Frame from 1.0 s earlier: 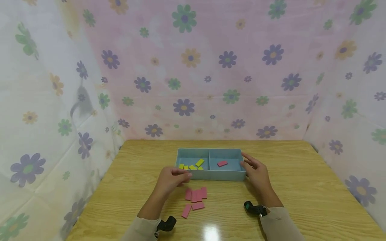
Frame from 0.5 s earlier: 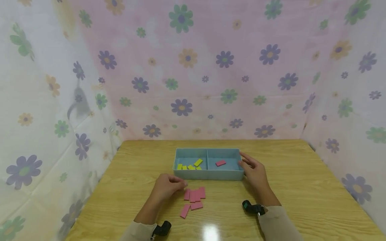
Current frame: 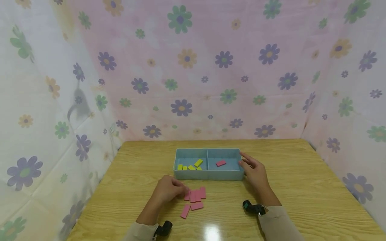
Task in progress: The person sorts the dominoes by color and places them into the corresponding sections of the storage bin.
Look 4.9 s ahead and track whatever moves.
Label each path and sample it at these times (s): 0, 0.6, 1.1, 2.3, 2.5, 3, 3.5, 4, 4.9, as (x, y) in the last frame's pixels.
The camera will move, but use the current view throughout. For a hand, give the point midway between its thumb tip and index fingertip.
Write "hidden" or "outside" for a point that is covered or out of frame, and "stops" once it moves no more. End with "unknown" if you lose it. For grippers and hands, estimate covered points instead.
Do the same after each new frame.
pink domino: (188, 195) (189, 196) (190, 195) (192, 192) (193, 190) (197, 184) (201, 178) (204, 175) (212, 166)
left hand: (191, 191) (193, 196) (193, 197) (197, 189) (198, 188) (202, 183) (206, 176) (209, 172) (217, 163)

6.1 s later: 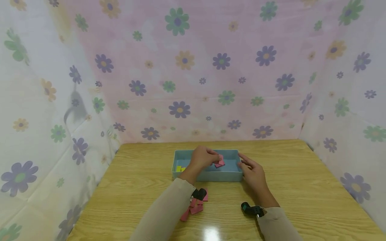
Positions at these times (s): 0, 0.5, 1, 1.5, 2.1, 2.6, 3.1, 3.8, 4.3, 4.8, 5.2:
pink domino: (221, 159) (224, 158) (227, 157) (230, 159) (230, 160) (231, 162) (233, 171) stops
left hand: (225, 158) (227, 156) (230, 155) (233, 156) (234, 157) (236, 158) (235, 159) (233, 160) (226, 159) (216, 162) (209, 169)

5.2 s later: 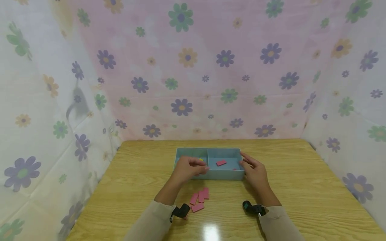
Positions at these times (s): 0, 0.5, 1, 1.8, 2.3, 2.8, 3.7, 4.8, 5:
pink domino: (194, 198) (194, 198) (194, 198) (195, 200) (195, 200) (195, 199) (195, 199) (199, 191) (201, 188)
left hand: (211, 167) (203, 177) (198, 187) (199, 201) (199, 201) (199, 200) (199, 199) (202, 190) (203, 186)

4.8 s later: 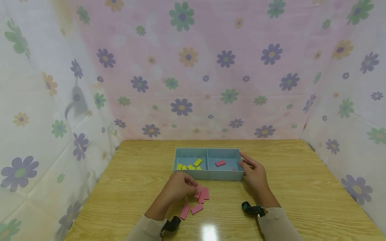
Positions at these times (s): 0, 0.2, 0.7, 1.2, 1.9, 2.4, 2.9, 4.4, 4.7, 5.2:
pink domino: (198, 191) (200, 188) (204, 179) (205, 173) (210, 163) (214, 158) (218, 155) (226, 157) stops
left hand: (201, 191) (203, 187) (206, 178) (209, 171) (213, 162) (218, 158) (222, 153) (232, 154) stops

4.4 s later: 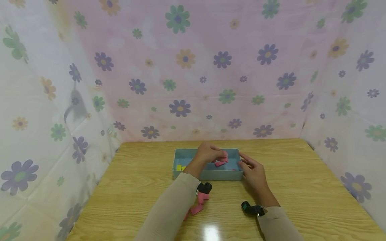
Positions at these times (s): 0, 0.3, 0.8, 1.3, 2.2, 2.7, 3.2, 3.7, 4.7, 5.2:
pink domino: (225, 157) (225, 157) (225, 157) (226, 158) (228, 168) stops
left hand: (231, 154) (231, 154) (230, 155) (231, 156) (227, 155) (220, 158) (212, 168) (205, 180) (205, 193) (204, 198)

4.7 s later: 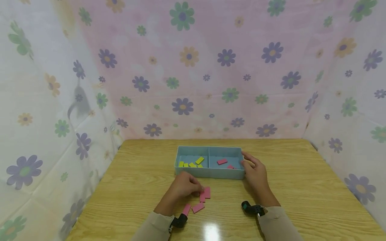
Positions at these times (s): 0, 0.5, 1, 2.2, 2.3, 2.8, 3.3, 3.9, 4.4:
pink domino: (202, 197) (202, 199) (203, 200) (198, 192) (198, 192) (198, 192) (199, 192) (200, 190) (203, 184)
left hand: (207, 191) (206, 197) (204, 200) (202, 192) (202, 192) (202, 195) (203, 194) (204, 190) (206, 183)

